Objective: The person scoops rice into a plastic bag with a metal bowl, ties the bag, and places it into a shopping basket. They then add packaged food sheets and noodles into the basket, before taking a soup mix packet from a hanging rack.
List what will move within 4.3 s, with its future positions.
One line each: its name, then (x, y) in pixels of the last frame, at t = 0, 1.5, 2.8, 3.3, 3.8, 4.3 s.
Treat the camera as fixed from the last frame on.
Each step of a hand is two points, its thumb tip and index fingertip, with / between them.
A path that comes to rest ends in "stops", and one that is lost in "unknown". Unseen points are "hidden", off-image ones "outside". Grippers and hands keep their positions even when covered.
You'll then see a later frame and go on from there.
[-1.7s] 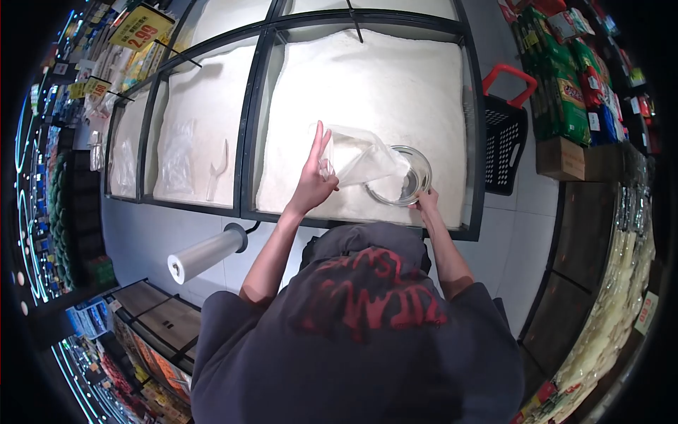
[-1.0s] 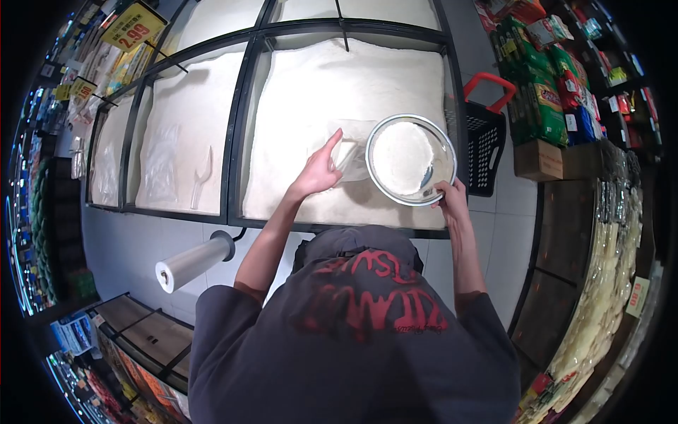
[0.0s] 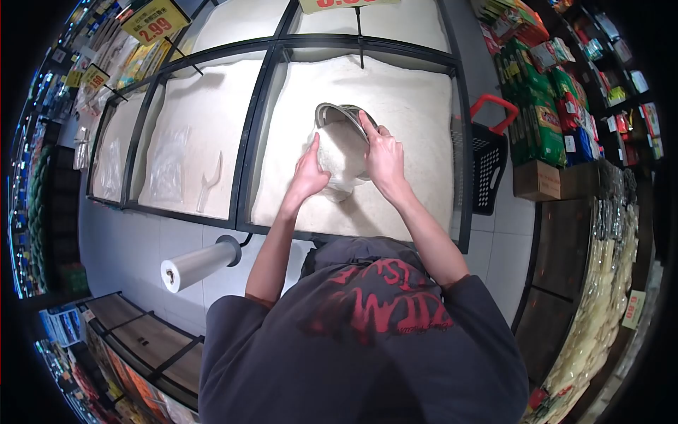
clear plastic bag of rice: (337, 180) (353, 175) (345, 197) (349, 191) (353, 183) (353, 182)
metal bowl: (345, 136) (380, 203) (384, 155) (365, 153) (389, 147) (411, 194)
left hand: (326, 174)/(313, 136) (331, 192)/(339, 150) (342, 177)/(343, 141) (336, 182)/(333, 146) (337, 181)/(339, 143) (330, 185)/(337, 149)
right hand: (375, 146)/(364, 113) (402, 212)/(403, 199) (416, 171)/(416, 148) (397, 176)/(385, 143) (425, 167)/(427, 142) (430, 207)/(433, 201)

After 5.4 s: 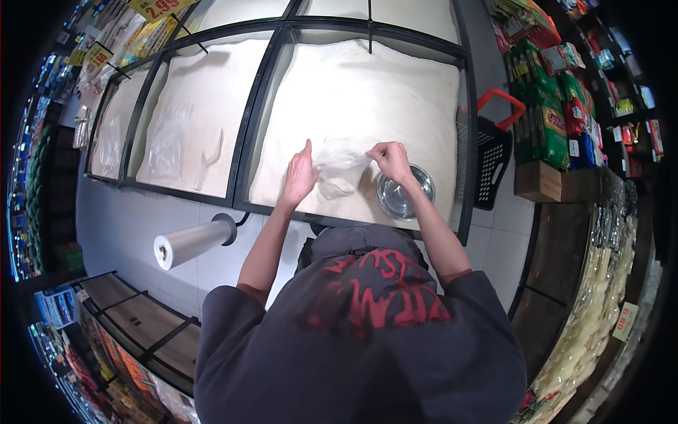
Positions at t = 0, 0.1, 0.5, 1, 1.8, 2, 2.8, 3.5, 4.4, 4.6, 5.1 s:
clear plastic bag of rice: (341, 167) (337, 164) (339, 168) (349, 169) (334, 169) (327, 170) (323, 167) (302, 157) (351, 178) (385, 221) (459, 237)
left hand: (319, 165)/(311, 143) (313, 149)/(311, 140) (329, 144)/(334, 142) (344, 155)/(347, 147) (323, 181)/(326, 168) (292, 212)/(294, 202) (282, 212)/(284, 201) (290, 137)/(326, 136) (358, 182)/(378, 202) (391, 197)/(410, 218) (472, 243)/(476, 216)
right hand: (369, 154)/(371, 155) (368, 143)/(370, 143) (339, 141)/(344, 138) (346, 188)/(354, 152) (334, 165)/(337, 149) (332, 164)/(332, 151) (337, 137)/(341, 152) (303, 103)/(314, 129) (360, 117)/(366, 143) (419, 150)/(406, 176) (506, 250)/(498, 221)

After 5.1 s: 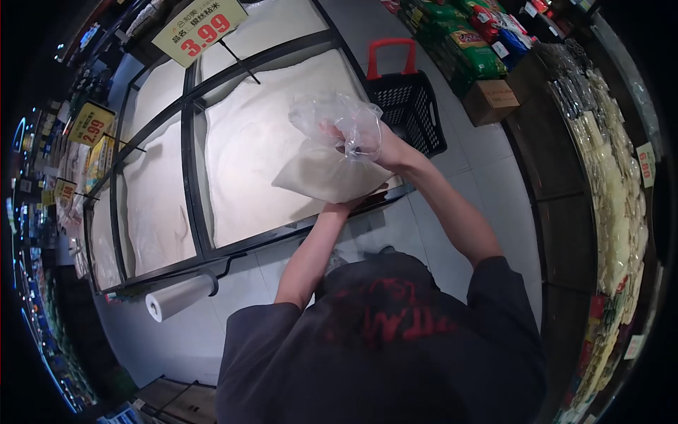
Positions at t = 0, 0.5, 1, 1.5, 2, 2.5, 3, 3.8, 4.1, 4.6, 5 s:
clear plastic bag of rice: (328, 170) (303, 144) (288, 139) (265, 121) (303, 96) (337, 84) (449, 124) (451, 134) (424, 134) (409, 145) (405, 147)
left hand: (372, 173)/(370, 149) (286, 156)/(293, 135) (262, 136)/(286, 126) (248, 131)/(264, 108) (247, 112)/(276, 97) (320, 89)/(310, 78) (461, 106)/(467, 106) (441, 103)/(451, 108) (426, 136)/(421, 137) (495, 199)/(495, 204) (482, 194)/(484, 197)
right hand: (329, 142)/(319, 127) (234, 87)/(252, 101) (202, 100)/(221, 103) (206, 55)/(222, 66) (273, 26)/(288, 36) (341, 4)/(354, 20) (508, 89)/(500, 79) (458, 101)/(453, 99) (423, 107)/(419, 104) (403, 129)/(401, 126) (414, 141)/(411, 140)

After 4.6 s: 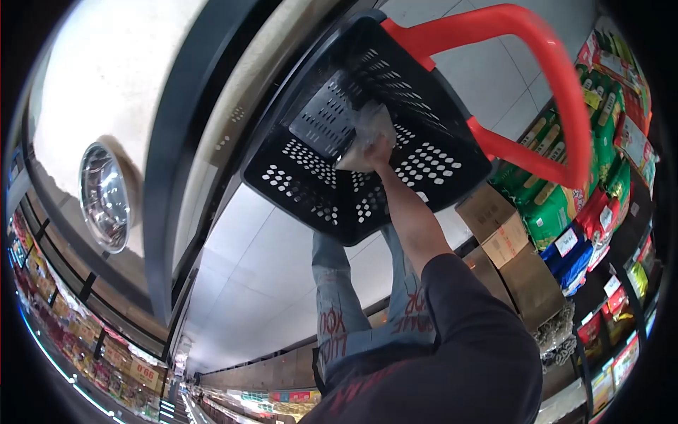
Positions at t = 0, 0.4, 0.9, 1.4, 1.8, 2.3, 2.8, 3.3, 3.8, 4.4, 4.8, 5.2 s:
clear plastic bag of rice: (367, 143) (366, 129) (364, 283) stops
black shopping basket with red handle: (362, 132) (362, 132) (362, 132) (356, 140) (326, 190) (307, 300) (317, 350) (324, 358) (345, 369) (377, 372) (385, 371) (386, 373)
left hand: (305, 336)/(304, 335) (305, 319)/(305, 320) (317, 347)/(321, 346) (373, 351)/(373, 345) (397, 366)/(395, 357) (393, 379)/(387, 372) (346, 387)/(341, 382) (361, 390)/(358, 388) (384, 390)/(382, 389) (457, 405)/(455, 407) (473, 389)/(473, 397) (478, 397)/(475, 400)
right hand: (363, 141)/(371, 132) (365, 160)/(367, 150) (389, 226)/(373, 204) (544, 148)/(541, 152) (452, 247)/(466, 246) (327, 366)/(339, 367) (344, 411)/(319, 418) (347, 392)/(343, 389) (372, 400)/(368, 395) (398, 390)/(395, 386) (406, 388)/(404, 384) (407, 388)/(404, 385)

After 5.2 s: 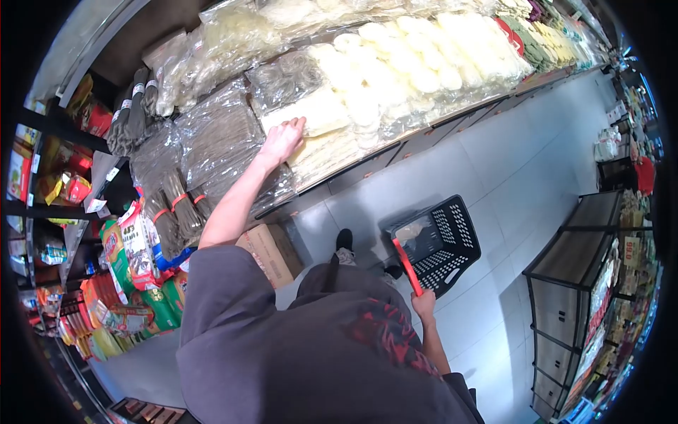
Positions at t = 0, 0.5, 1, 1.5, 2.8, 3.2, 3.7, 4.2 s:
black shopping basket with red handle: (434, 246) (437, 246) (442, 244) (487, 255) (440, 241) (462, 237) (507, 229) (519, 201)
pack of yellow food sheets: (307, 117) (310, 119) (313, 116) (442, 232) (409, 252) (420, 247) (476, 210) (476, 210)
left hand: (299, 141)/(303, 119) (310, 148)/(305, 125) (309, 102)/(325, 85) (460, 227)/(469, 213) (427, 282)/(428, 279) (438, 275)/(438, 274) (483, 253)/(474, 250) (511, 224)/(503, 223)
right hand: (415, 293)/(416, 294) (416, 294)/(417, 294) (412, 293)/(416, 289) (466, 252)/(461, 236) (422, 250)/(422, 252) (431, 252)/(435, 253) (479, 280)/(478, 265) (501, 231)/(503, 234)

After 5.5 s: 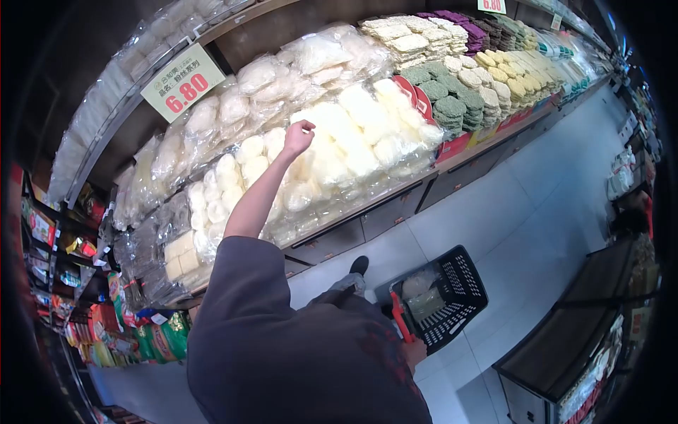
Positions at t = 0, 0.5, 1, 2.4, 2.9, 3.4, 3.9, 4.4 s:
black shopping basket with red handle: (440, 299) (433, 285) (421, 276) (418, 255) stops
pack of round white noodle nests: (295, 180) (295, 180) (295, 180) (289, 164) (325, 164) (314, 176) stops
left hand: (312, 132)/(313, 128) (256, 88)/(242, 83) (284, 143)/(269, 132) (291, 121)/(277, 111) (324, 114)/(317, 101) (293, 101)/(288, 113) (278, 106)/(281, 113) (296, 98)/(297, 105)
right hand: (404, 340)/(410, 341) (403, 342)/(409, 335) (402, 342)/(411, 329) (409, 315)/(410, 305) (310, 190)/(317, 176) (308, 193)/(309, 183) (300, 192)/(300, 187) (311, 183)/(313, 174)

